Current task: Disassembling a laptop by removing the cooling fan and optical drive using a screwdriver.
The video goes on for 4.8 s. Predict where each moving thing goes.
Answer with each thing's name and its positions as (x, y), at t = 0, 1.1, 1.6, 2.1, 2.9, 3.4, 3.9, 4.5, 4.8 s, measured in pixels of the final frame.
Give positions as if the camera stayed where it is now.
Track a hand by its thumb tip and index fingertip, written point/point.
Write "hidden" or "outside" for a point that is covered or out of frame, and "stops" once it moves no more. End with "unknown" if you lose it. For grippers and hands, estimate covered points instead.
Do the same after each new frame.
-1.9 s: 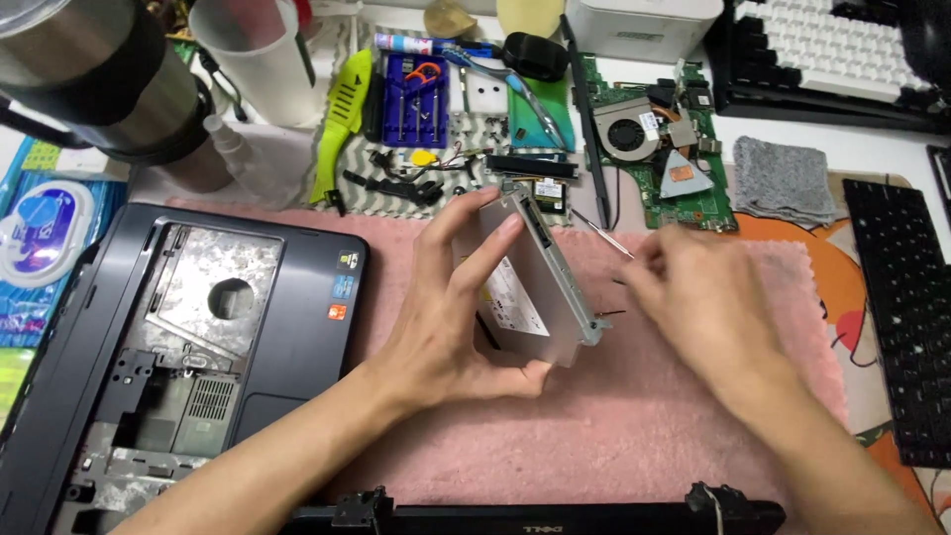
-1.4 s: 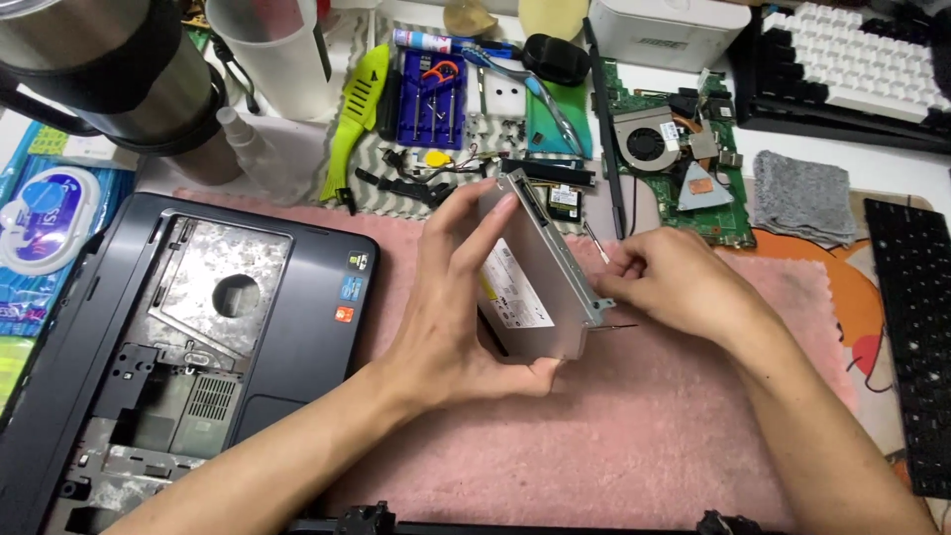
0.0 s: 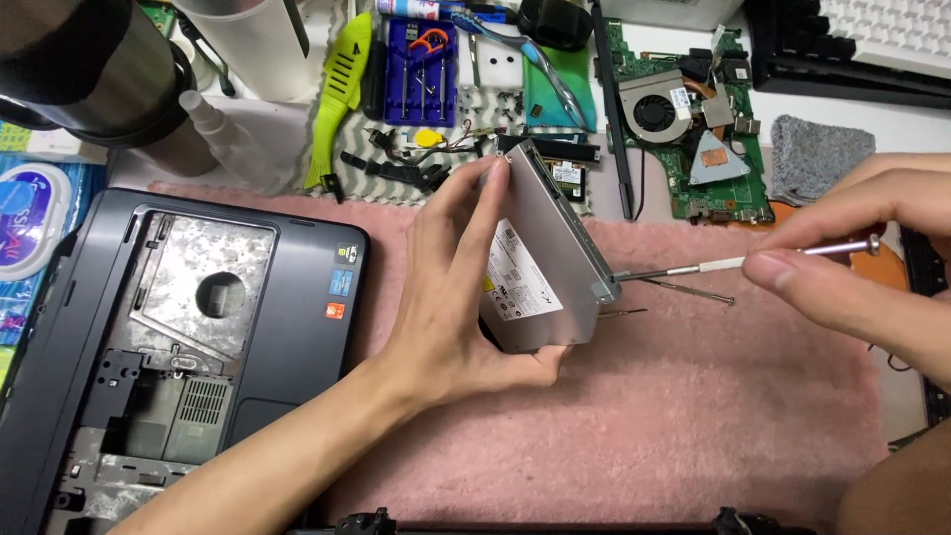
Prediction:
silver precision screwdriver: (746, 260) (740, 258) (741, 259) (734, 248) (719, 248) (718, 252) (719, 252) (719, 259) (708, 261)
left hand: (572, 353)/(498, 173) (575, 355)/(505, 176) (574, 353)/(506, 176) (573, 350)/(505, 177) (572, 350)/(498, 174) (577, 353)/(509, 176) (581, 352)/(516, 173) stops
right hand: (757, 269)/(759, 261) (745, 263)/(751, 260) (735, 264)/(743, 262) (718, 238)/(744, 261) (692, 235)/(727, 255) (686, 248)/(714, 244) (713, 263)/(709, 248) (695, 264)/(678, 244) (705, 267)/(693, 272)

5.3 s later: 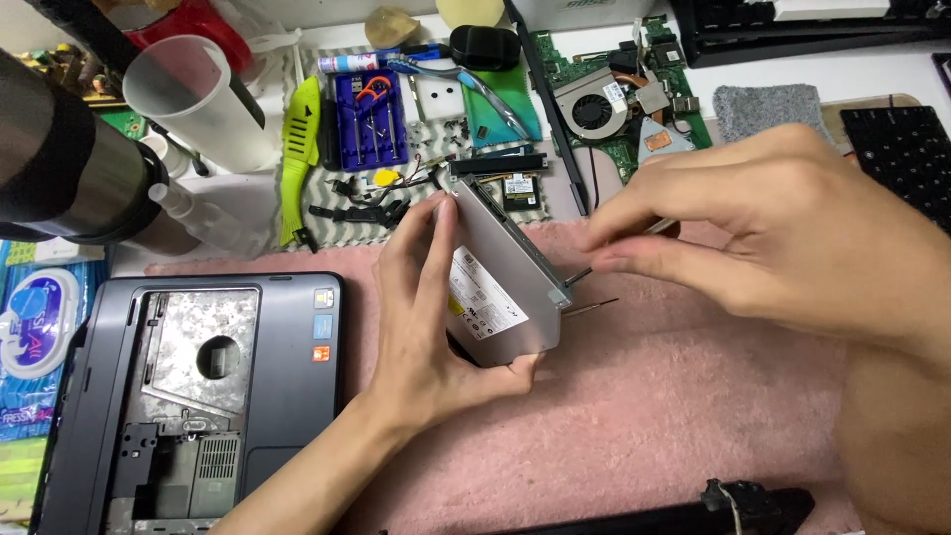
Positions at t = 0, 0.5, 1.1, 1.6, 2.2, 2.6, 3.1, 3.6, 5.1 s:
silver optical drive: (499, 273) (498, 274) (503, 275) (502, 277) (500, 277) (498, 276) (462, 272) (476, 275) (504, 316)
silver precision screwdriver: (627, 248) (624, 253) (626, 257) (625, 257) (627, 254) (641, 238) (640, 174) (692, 238) (436, 121)
small metal drive bracket: (560, 296) (560, 296) (565, 298) (565, 299) (563, 297) (564, 288) (522, 265) (531, 265) (571, 330)
left hand: (542, 353)/(446, 208) (542, 354)/(446, 208) (542, 355)/(452, 211) (542, 357)/(452, 210) (541, 354)/(450, 208) (541, 352)/(448, 206) (523, 368)/(392, 198) (524, 379)/(422, 200) (529, 415)/(500, 234)
right hand: (603, 256)/(582, 241) (604, 273)/(565, 240) (618, 269)/(582, 261) (617, 270)/(589, 264) (615, 273)/(587, 254) (623, 256)/(609, 235) (624, 192)/(619, 165) (701, 263)/(660, 238) (416, 132)/(423, 132)

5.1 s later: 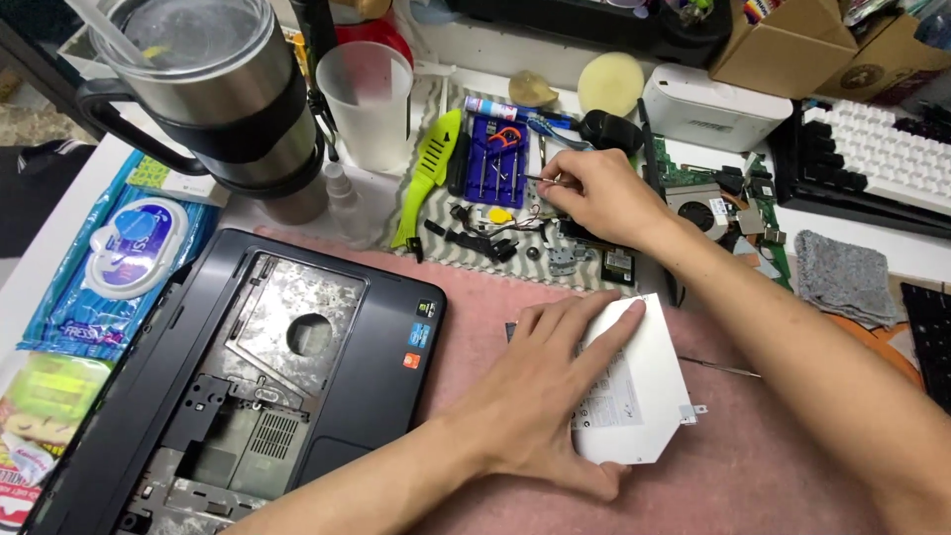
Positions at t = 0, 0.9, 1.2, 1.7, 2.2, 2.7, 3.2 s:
silver optical drive: (621, 380) (634, 366) (635, 358) (631, 349) (615, 327) (573, 315) (563, 309)
silver precision screwdriver: (553, 181) (706, 347) (685, 344) (685, 344) (685, 344) (685, 344) hidden
small metal drive bracket: (691, 413) (703, 395) (687, 381) (689, 419) (652, 405) (620, 393) (598, 263)
left hand: (619, 483)/(640, 305) (633, 466)/(640, 295) (640, 453)/(637, 290) (639, 445)/(628, 285) (638, 431)/(590, 255) (603, 381)/(546, 232) (594, 378)/(539, 229)
right hand: (541, 187)/(543, 188) (701, 355)/(683, 331) (704, 362)/(686, 352) (706, 371)/(665, 365) (667, 447)/(653, 419) (618, 411)/(619, 387) (596, 283)/(590, 252)

